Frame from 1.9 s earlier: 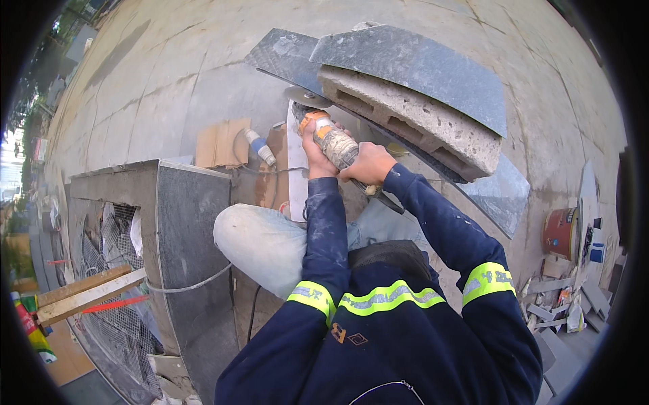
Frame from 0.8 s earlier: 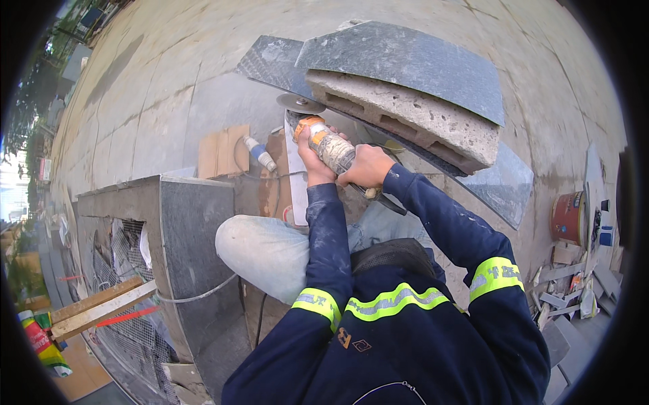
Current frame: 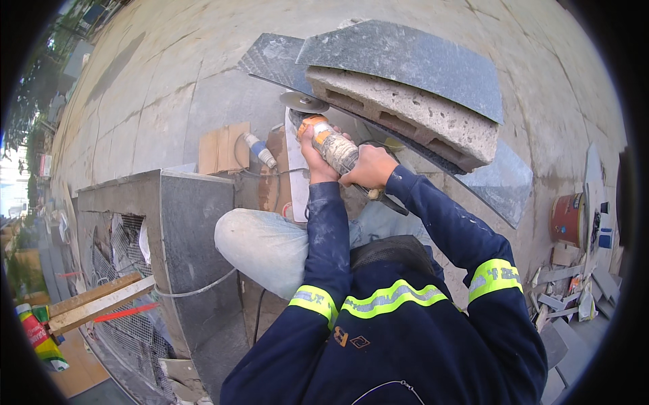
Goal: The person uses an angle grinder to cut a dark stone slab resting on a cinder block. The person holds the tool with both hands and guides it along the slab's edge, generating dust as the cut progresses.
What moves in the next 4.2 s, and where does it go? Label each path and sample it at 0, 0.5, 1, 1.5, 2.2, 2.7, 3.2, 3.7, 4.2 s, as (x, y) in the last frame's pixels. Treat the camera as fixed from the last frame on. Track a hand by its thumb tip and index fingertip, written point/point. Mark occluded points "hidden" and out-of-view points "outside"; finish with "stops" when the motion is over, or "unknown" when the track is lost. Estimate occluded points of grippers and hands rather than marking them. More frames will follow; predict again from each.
orange and grey angle grinder: (335, 148) (343, 155) (331, 144) (329, 141) (343, 156) (335, 146) (335, 144) (346, 155) (346, 156)
left hand: (307, 127)/(330, 128) (314, 134)/(340, 135) (305, 123)/(327, 123) (304, 120)/(324, 120) (316, 134)/(341, 136) (308, 125)/(328, 125) (308, 124)/(330, 123) (317, 133)/(339, 133) (317, 134)/(343, 135)
right hand: (346, 183)/(363, 165) (354, 192)/(373, 173) (343, 179)/(361, 164) (339, 175)/(356, 160) (354, 192)/(371, 175) (346, 181)/(363, 166) (347, 178)/(363, 164) (358, 191)/(373, 173) (359, 191)/(374, 174)

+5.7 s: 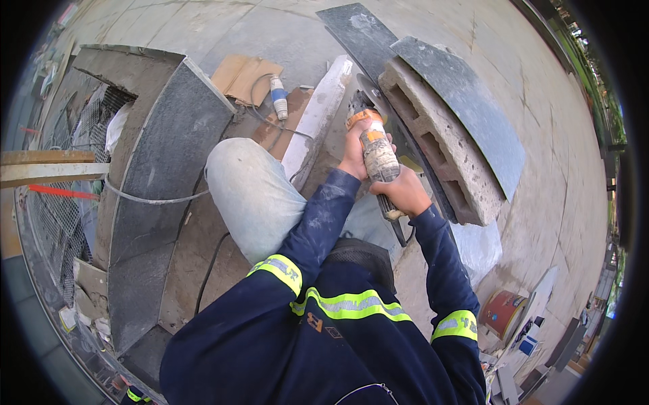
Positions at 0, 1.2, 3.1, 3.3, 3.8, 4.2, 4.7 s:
orange and grey angle grinder: (377, 153) (374, 138) (375, 139) (376, 149) (380, 162) (378, 156) (372, 136)
left hand: (365, 119)/(380, 126) (362, 105)/(377, 114) (361, 105)/(377, 115) (364, 115)/(379, 122) (369, 127)/(384, 135) (366, 122)/(382, 130) (360, 103)/(377, 115)
right hand: (376, 188)/(386, 180) (371, 170)/(379, 167) (372, 171)/(379, 167) (374, 182)/(383, 175) (379, 197)/(387, 188) (375, 192)/(386, 184) (370, 169)/(379, 166)

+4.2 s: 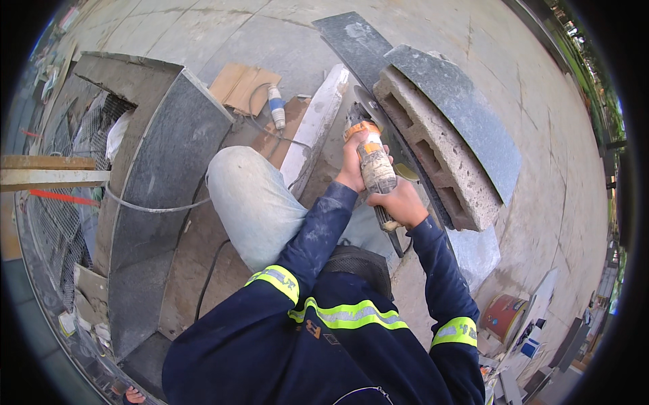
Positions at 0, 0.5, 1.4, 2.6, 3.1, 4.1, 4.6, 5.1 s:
orange and grey angle grinder: (374, 164) (369, 145) (374, 169) (365, 149) (369, 164) (367, 151) (367, 153) (371, 166)
left hand: (362, 131)/(378, 139) (356, 113)/(373, 123) (361, 133)/(378, 145) (355, 115)/(372, 131) (358, 130)/(376, 144) (356, 118)/(373, 132) (356, 120)/(373, 134) (360, 133)/(378, 147)
right hand: (372, 200)/(382, 191) (366, 177)/(375, 174) (371, 203)/(387, 194) (362, 183)/(379, 177) (365, 202)/(382, 192) (363, 188)/(378, 182) (361, 188)/(378, 182) (365, 203)/(383, 196)

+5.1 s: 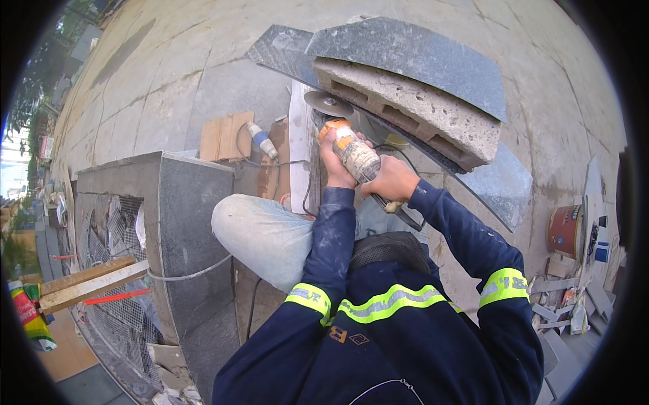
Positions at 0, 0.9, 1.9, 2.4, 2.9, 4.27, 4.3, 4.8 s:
left hand: (330, 130)/(354, 134) (322, 119)/(344, 122) (332, 132)/(355, 136) (334, 134)/(358, 138) (322, 122)/(347, 126) (335, 134)/(355, 135) (335, 134)/(355, 135) (326, 124)/(349, 127)
right hand: (365, 192)/(382, 175) (356, 178)/(371, 164) (366, 195)/(384, 178) (369, 197)/(385, 180) (357, 182)/(373, 166) (368, 196)/(385, 180) (369, 196)/(385, 180) (360, 184)/(376, 169)

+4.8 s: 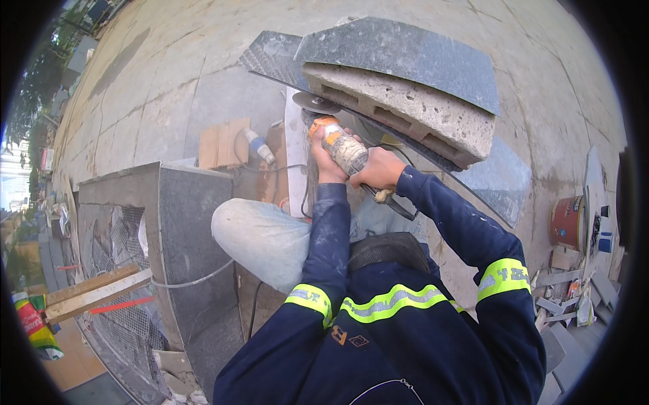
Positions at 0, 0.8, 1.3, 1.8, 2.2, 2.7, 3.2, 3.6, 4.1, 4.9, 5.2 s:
orange and grey angle grinder: (344, 150) (350, 158) (349, 157) (341, 146) (347, 153) (351, 159) (355, 161) (349, 154) (346, 149) (355, 161) (360, 165)
left hand: (318, 127)/(342, 130) (324, 133)/(346, 135) (324, 133)/(348, 135) (316, 124)/(341, 126) (321, 130)/(344, 131) (327, 135)/(348, 136) (329, 135)/(352, 138) (323, 130)/(346, 132) (319, 125)/(344, 129) (330, 136)/(351, 137) (334, 139)/(354, 139)
right hand: (355, 186)/(370, 170) (360, 194)/(376, 178) (360, 194)/(376, 177) (350, 182)/(368, 165) (356, 189)/(373, 173) (362, 197)/(379, 180) (365, 198)/(381, 183) (360, 191)/(375, 176) (355, 186)/(371, 170) (365, 199)/(382, 182) (369, 203)/(386, 186)

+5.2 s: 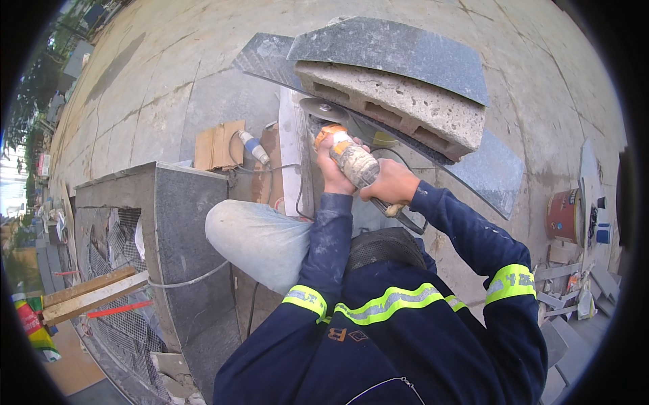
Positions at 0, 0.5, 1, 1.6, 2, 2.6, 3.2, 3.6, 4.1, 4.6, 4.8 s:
orange and grey angle grinder: (353, 161) (357, 165) (343, 151) (342, 151) (351, 160) (349, 156) (341, 150) (338, 161) (222, 160) (239, 171) (249, 173)
left hand: (327, 136)/(347, 137) (329, 139)/(353, 142) (317, 128)/(338, 129) (316, 127)/(338, 129) (325, 135)/(346, 136) (323, 132)/(343, 134) (315, 127)/(338, 128) (306, 138)/(327, 132) (164, 141)/(187, 128) (192, 156)/(212, 142) (205, 154)/(228, 144)
right hand: (363, 198)/(379, 182) (367, 201)/(381, 186) (354, 186)/(369, 173) (352, 185)/(368, 171) (361, 196)/(378, 180) (359, 193)/(375, 178) (350, 185)/(367, 171) (349, 198)/(365, 172) (372, 111)/(381, 81) (350, 86)/(336, 51) (353, 84)/(339, 50)

